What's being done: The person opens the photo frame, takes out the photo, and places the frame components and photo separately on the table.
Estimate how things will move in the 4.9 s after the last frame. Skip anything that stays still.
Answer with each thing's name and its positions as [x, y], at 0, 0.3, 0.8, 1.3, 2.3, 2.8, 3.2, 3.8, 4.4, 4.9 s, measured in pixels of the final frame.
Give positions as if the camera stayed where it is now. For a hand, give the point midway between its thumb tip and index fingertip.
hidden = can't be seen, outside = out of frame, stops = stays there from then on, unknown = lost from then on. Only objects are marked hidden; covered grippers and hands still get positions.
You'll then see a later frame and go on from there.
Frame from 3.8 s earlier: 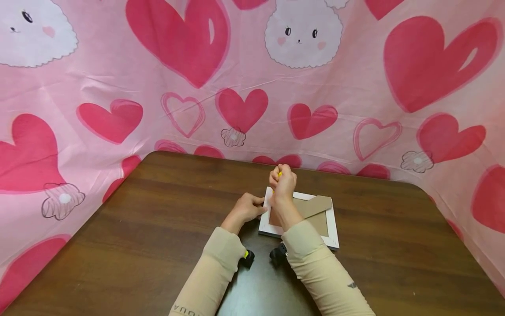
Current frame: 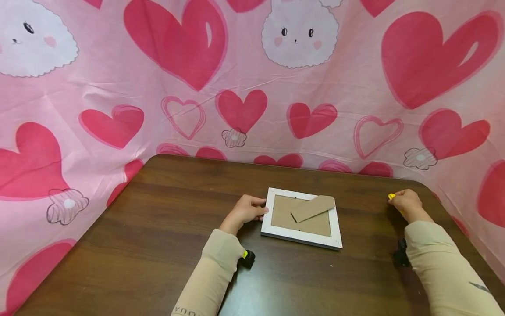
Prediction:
brown backing board with stand: [301, 215] [301, 215] [301, 215] [301, 215] [299, 213] [300, 213] [297, 213] [292, 217] [290, 218] [284, 214]
left hand: [268, 207] [268, 208] [268, 208] [265, 208] [263, 221] [263, 221] [261, 219] [258, 216] [257, 212] [256, 209]

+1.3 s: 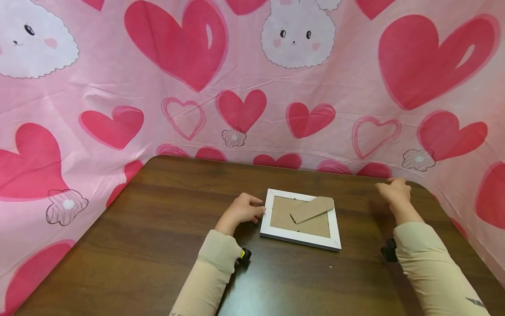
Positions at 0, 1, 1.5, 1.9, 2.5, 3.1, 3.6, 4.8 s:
left hand: [264, 209] [262, 222] [262, 221] [260, 219] [257, 217] [256, 212] [255, 209] [254, 201]
right hand: [385, 184] [335, 196] [334, 196] [335, 198] [335, 203] [333, 208] [332, 210] [331, 214]

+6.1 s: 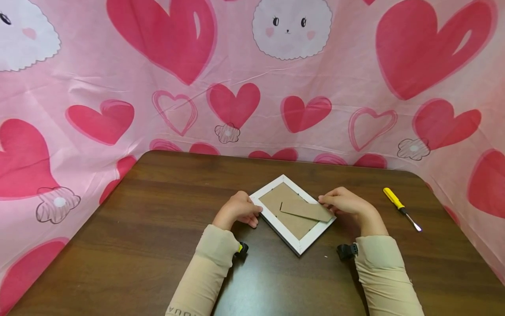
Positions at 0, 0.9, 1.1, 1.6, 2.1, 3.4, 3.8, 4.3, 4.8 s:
white photo frame: [292, 212] [292, 212] [292, 213] [289, 212] [287, 211] [279, 209] stops
brown backing board with stand: [293, 211] [293, 210] [292, 211] [290, 210] [287, 209] [281, 207] stops
left hand: [260, 216] [261, 209] [262, 208] [260, 205] [259, 203] [256, 199] [254, 208] [256, 216] [256, 216]
right hand: [320, 204] [320, 209] [319, 209] [313, 209] [311, 208] [305, 205] [307, 201] [289, 203] [281, 206]

